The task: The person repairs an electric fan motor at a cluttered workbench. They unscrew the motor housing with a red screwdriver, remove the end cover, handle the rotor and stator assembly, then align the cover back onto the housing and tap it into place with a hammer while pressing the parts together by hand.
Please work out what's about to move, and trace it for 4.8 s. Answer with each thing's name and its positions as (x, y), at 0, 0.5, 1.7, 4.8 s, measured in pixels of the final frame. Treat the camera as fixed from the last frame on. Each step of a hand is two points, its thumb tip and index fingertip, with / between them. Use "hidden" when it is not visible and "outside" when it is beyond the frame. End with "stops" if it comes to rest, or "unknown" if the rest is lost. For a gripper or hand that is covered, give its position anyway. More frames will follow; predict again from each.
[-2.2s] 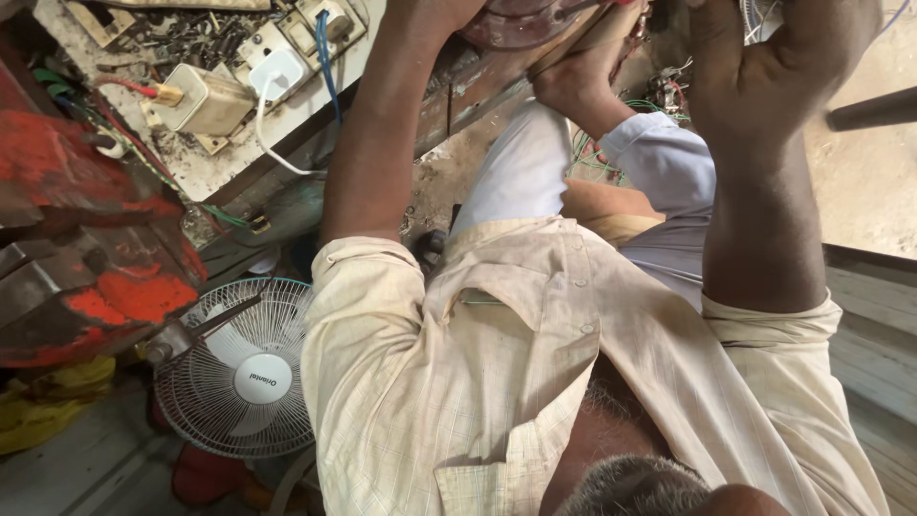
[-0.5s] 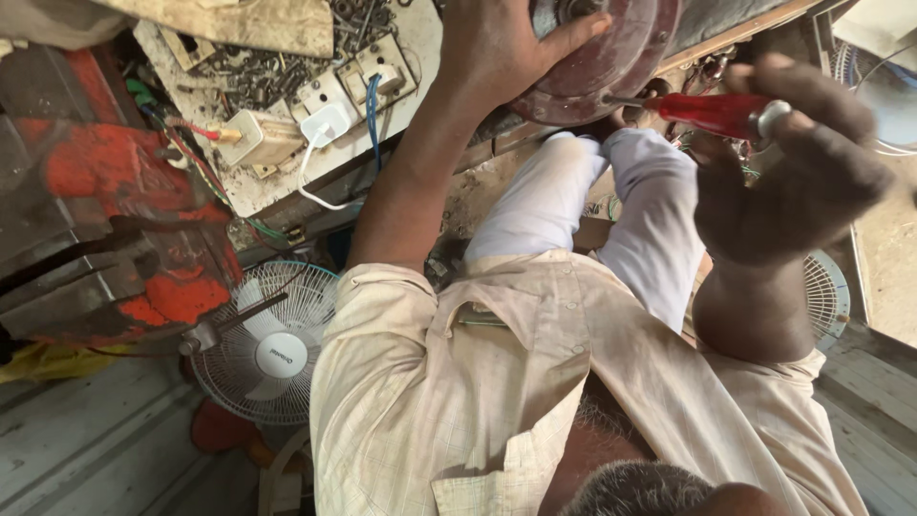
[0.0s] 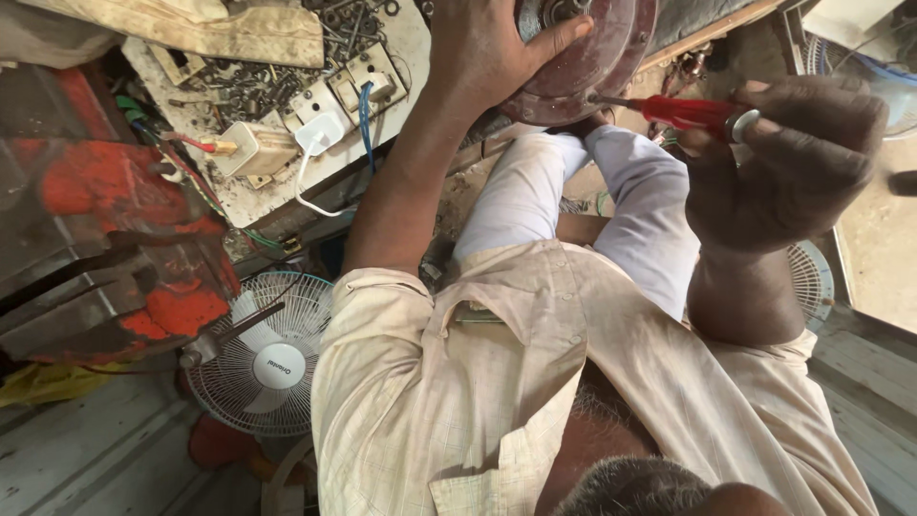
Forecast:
red-handled screwdriver: (673, 112) (667, 111) (678, 99) (773, 18)
right hand: (684, 136)/(756, 128) (693, 136)/(750, 130) (670, 108)/(797, 57) (759, 36)/outside

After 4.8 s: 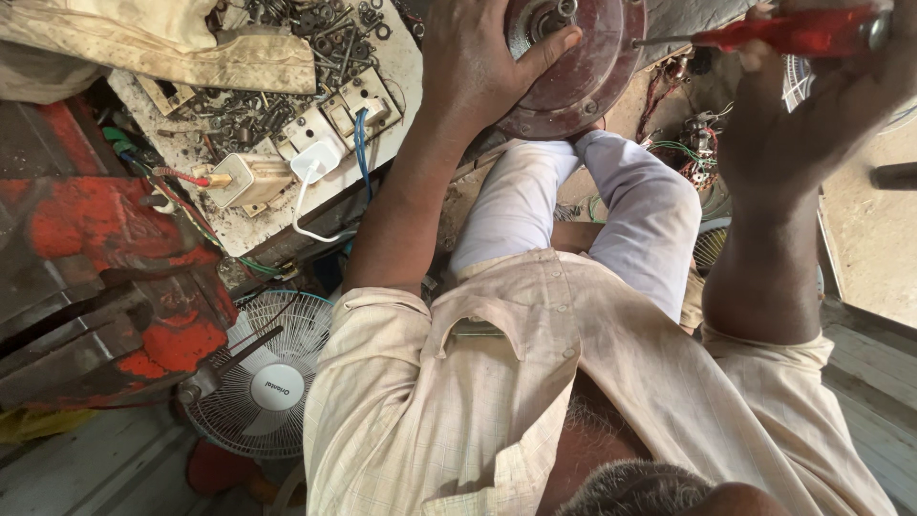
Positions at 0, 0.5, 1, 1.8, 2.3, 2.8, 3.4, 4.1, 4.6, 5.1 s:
red-handled screwdriver: (759, 34) (721, 6) (764, 43) (730, 118) (678, 98) (667, 91) (660, 55) (659, 82) (663, 83) (672, 86)
right hand: (746, 51)/outside outside (790, 48)/outside (753, 110)/(867, 82) (693, 101)/(769, 69) (680, 93)/(744, 59) (657, 53)/(708, 5) (665, 83)/(709, 29) (698, 84)/(721, 27) (700, 94)/(752, 39)

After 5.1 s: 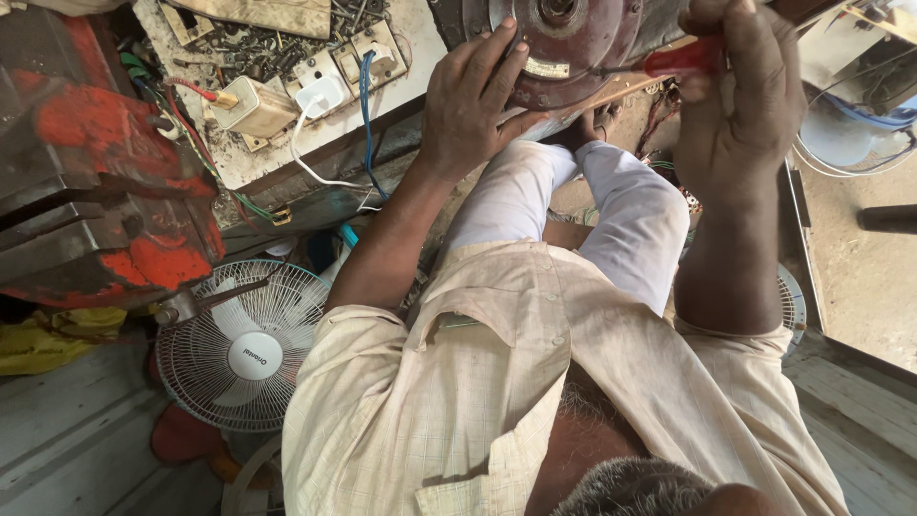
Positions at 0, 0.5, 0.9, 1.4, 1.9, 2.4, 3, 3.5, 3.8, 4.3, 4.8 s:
red-handled screwdriver: (666, 60) (676, 58) (683, 58) (708, 80) (727, 109) (665, 100) (672, 95) (659, 68) (665, 58) (669, 56) (668, 64)
round fan motor with maroon cover: (556, 26) (556, 31) (559, 27) (553, 14) (541, 28) (540, 37) (540, 39) (541, 39) (548, 26) (550, 6) (548, 12)
left hand: (546, 119)/(522, 45) (548, 121)/(524, 49) (547, 120)/(524, 47) (545, 115)/(518, 52) (565, 132)/(566, 99) (569, 110)/(573, 61) (568, 110)/(581, 62) (556, 117)/(564, 74) (564, 115)/(569, 73) (561, 116)/(577, 75) (475, 86)/(481, 56)
right hand: (693, 73)/(741, 13) (700, 54)/outside (704, 59)/(767, 7) (719, 88)/(834, 66) (746, 120)/(875, 106) (684, 115)/(765, 82) (689, 112)/(770, 69) (667, 71)/(727, 25) (665, 56)/(765, 2) (696, 50)/outside (695, 70)/(761, 12)

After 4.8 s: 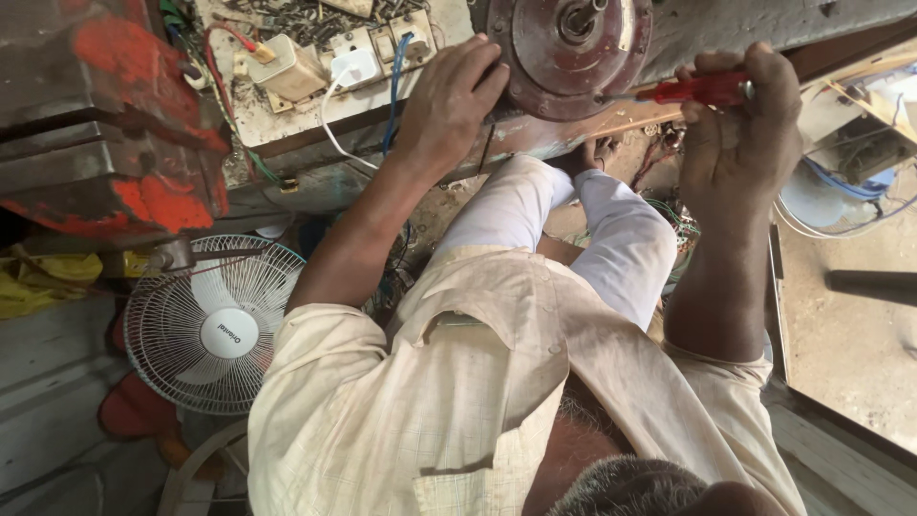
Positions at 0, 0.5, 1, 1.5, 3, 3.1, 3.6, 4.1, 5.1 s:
red-handled screwdriver: (676, 90) (680, 106) (616, 112) (612, 116) (593, 92) (592, 91) (611, 100) (742, 61) outside
round fan motor with maroon cover: (570, 34) (575, 48) (566, 70) (565, 74) (563, 60) (562, 60) (569, 52) (570, 31) (550, 47)
left hand: (492, 93)/(502, 66) (554, 128)/(556, 99) (569, 130)/(562, 86) (573, 131)/(567, 88) (570, 128)/(553, 76) (570, 128)/(554, 75) (572, 128)/(557, 77) (545, 127)/(551, 41) (528, 141)/(526, 61)
right hand: (699, 100)/(763, 53) (715, 129)/(819, 98) (656, 141)/(720, 104) (650, 152)/(710, 119) (625, 121)/(670, 74) (630, 118)/(672, 72) (638, 123)/(704, 81) (758, 130)/(791, 127) (631, 9)/outside

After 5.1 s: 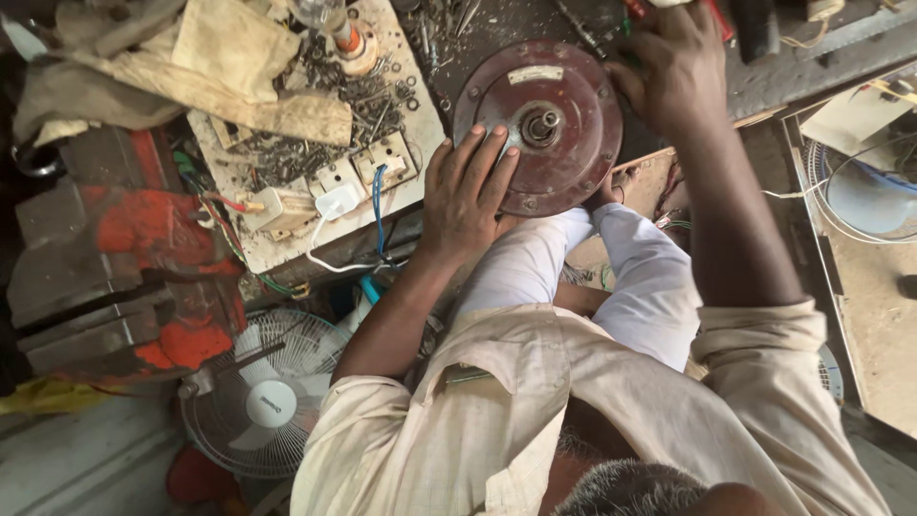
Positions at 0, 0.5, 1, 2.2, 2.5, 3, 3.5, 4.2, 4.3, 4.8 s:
red-handled screwdriver: (685, 7) hidden hidden (736, 85) stops
round fan motor with maroon cover: (537, 129) (544, 136) (539, 134) (558, 128) (615, 80) (588, 52) (533, 33) (562, 63) (559, 61) (561, 51)
left hand: (529, 214)/(514, 149) (538, 222)/(520, 158) (534, 216)/(515, 154) (523, 181)/(544, 153) (589, 85)/(591, 57) (561, 14)/outside outside (501, 17)/outside (498, 8)/outside outside

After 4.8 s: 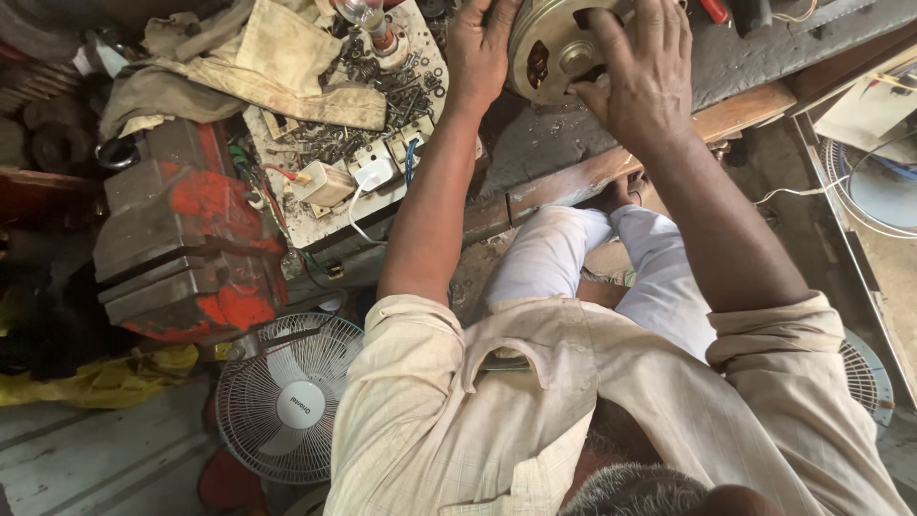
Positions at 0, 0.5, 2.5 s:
right hand: (582, 89)/(604, 23) (591, 92)/(609, 28) (605, 80)/(625, 21)

